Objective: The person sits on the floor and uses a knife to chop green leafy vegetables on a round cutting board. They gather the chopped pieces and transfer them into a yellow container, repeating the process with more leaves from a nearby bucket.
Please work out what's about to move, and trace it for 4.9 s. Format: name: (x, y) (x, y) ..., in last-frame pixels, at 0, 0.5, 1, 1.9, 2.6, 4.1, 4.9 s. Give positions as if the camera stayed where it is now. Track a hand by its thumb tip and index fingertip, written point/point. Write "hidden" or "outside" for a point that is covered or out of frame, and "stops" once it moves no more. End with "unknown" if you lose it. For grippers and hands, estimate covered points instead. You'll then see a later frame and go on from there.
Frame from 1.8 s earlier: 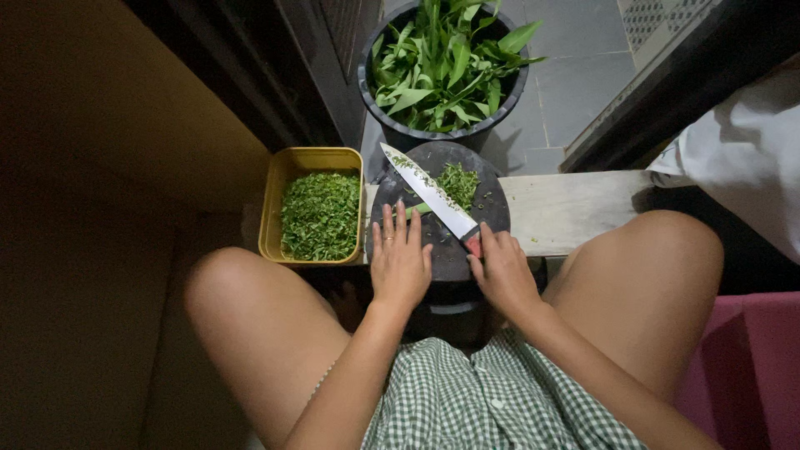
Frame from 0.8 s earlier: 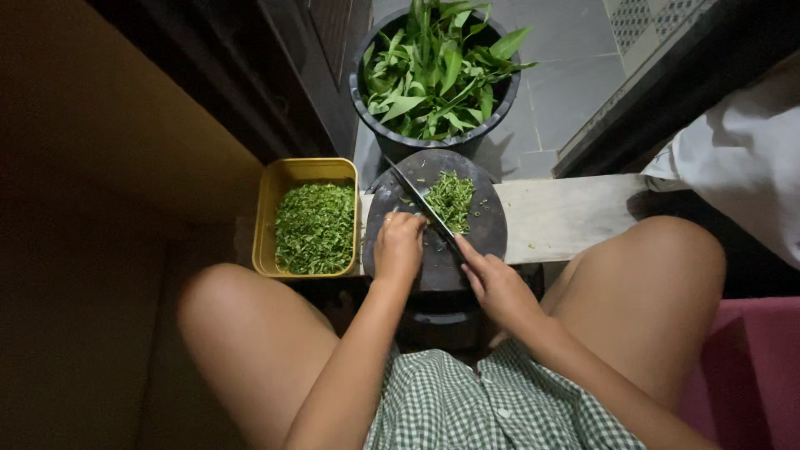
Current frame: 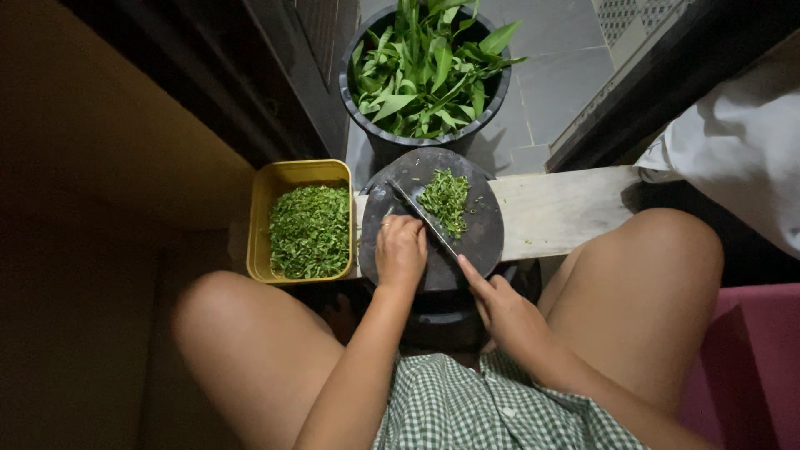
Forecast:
kitchen knife with red handle: (442, 240) (442, 239) (462, 261) (448, 252) (450, 257) (453, 262) (442, 229)
left hand: (422, 228)/(419, 224) (421, 226)/(418, 222) (412, 217)/(408, 214) (409, 217)/(406, 214) (407, 218)/(406, 213) (406, 222)/(403, 216) (405, 210)/(404, 206)
right hand: (478, 299)/(462, 258) (478, 300)/(462, 257) (515, 341)/(497, 289) (498, 325)/(478, 277) (506, 332)/(480, 280) (501, 332)/(478, 280) (480, 296)/(468, 243)

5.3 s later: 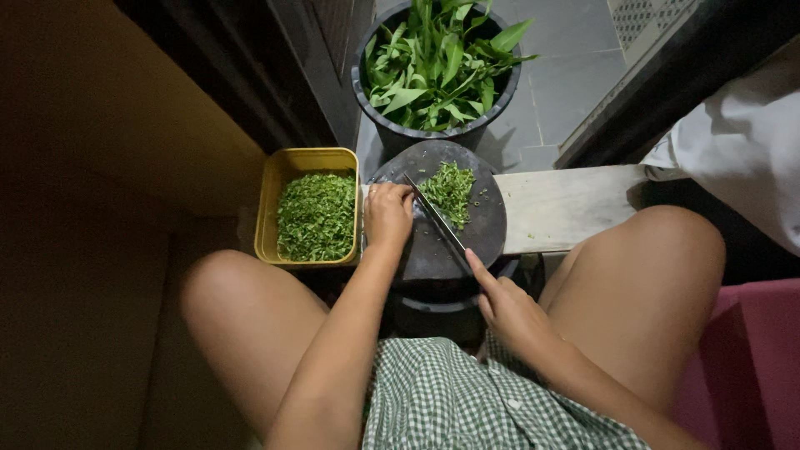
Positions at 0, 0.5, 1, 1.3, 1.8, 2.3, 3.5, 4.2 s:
right hand: (481, 299)/(473, 251) (487, 308)/(474, 256) (493, 308)/(474, 254) (499, 320)/(484, 263) (494, 307)/(480, 256) (495, 314)/(480, 260) (497, 306)/(479, 255) (489, 301)/(474, 250)

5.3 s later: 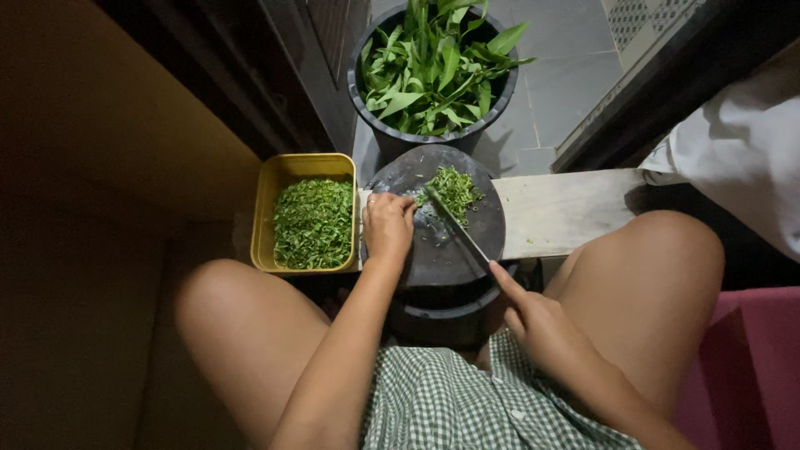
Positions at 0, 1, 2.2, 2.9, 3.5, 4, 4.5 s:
kitchen knife with red handle: (471, 243) (462, 253) (459, 250) (458, 251) (450, 244) (460, 250) (466, 254)
right hand: (511, 314)/(496, 257) (506, 329)/(491, 272) (501, 321)/(484, 265) (500, 322)/(484, 268) (487, 309)/(472, 256) (500, 324)/(485, 264) (510, 324)/(491, 267)

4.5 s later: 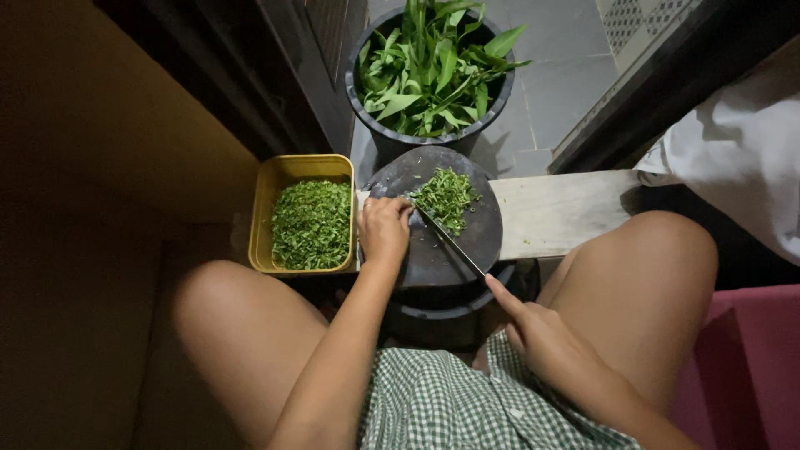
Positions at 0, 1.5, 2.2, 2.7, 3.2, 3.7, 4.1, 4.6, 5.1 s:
kitchen knife with red handle: (465, 256) (467, 257) (464, 257) (458, 252) (461, 251) (464, 247) (458, 249) (460, 253) (491, 217)
left hand: (409, 210)/(407, 206) (405, 212)/(403, 208) (405, 211)/(400, 209) (400, 212)/(398, 208) (412, 208)/(409, 203) (408, 209)/(406, 205) (414, 210)/(410, 207) (414, 211)/(410, 209) (440, 211)/(409, 181)
right hand: (509, 326)/(490, 269) (516, 330)/(496, 269) (513, 332)/(493, 270) (503, 318)/(482, 261) (506, 319)/(488, 264) (505, 315)/(488, 261) (504, 317)/(484, 262) (503, 319)/(487, 264) (516, 281)/(515, 234)

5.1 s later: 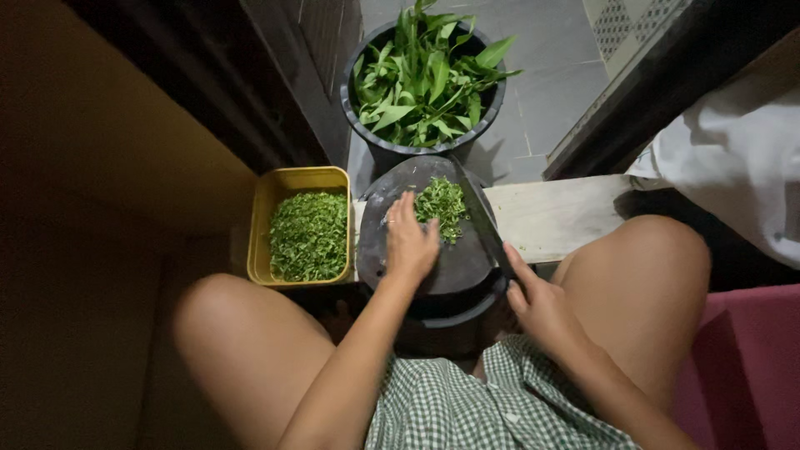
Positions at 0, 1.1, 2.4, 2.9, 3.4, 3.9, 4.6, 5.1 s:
kitchen knife with red handle: (488, 225) (453, 230) (442, 240) (452, 252) (457, 235) (454, 237) (465, 248) (457, 244)
pile of chopped greens: (440, 206) (418, 207) (427, 209) (425, 207) (427, 210) (430, 211) (433, 221) (429, 222)
left hand: (437, 220)/(406, 190) (427, 224)/(396, 191) (415, 220)/(412, 216) (410, 224)/(404, 213) (409, 226)/(405, 210) (433, 220)/(430, 210) (433, 219)/(426, 208) (423, 222)/(420, 216)
right hand: (513, 288)/(511, 241) (488, 297)/(478, 248) (476, 302)/(462, 251) (498, 320)/(479, 268) (494, 303)/(481, 252) (480, 303)/(474, 254) (501, 315)/(492, 264) (503, 321)/(487, 265)

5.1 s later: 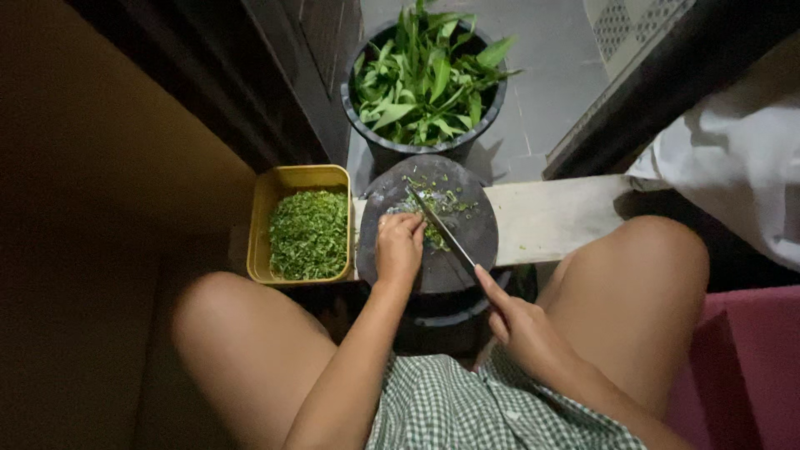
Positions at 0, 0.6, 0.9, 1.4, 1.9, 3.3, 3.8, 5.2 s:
kitchen knife with red handle: (456, 246) (449, 250) (434, 246) (429, 250) (442, 252) (446, 246) (448, 221) (475, 236)
left hand: (422, 223)/(420, 218) (413, 235)/(407, 222) (412, 234)/(410, 225) (408, 238)/(405, 232) (405, 230)/(399, 222) (419, 223)/(413, 212) (416, 230)/(407, 212) (429, 203)/(425, 186)
right hand: (502, 323)/(486, 268) (488, 320)/(472, 269) (468, 307)/(456, 256) (466, 314)/(451, 263) (472, 314)/(462, 261) (479, 314)/(468, 264) (473, 287)/(470, 239) (490, 294)/(493, 255)

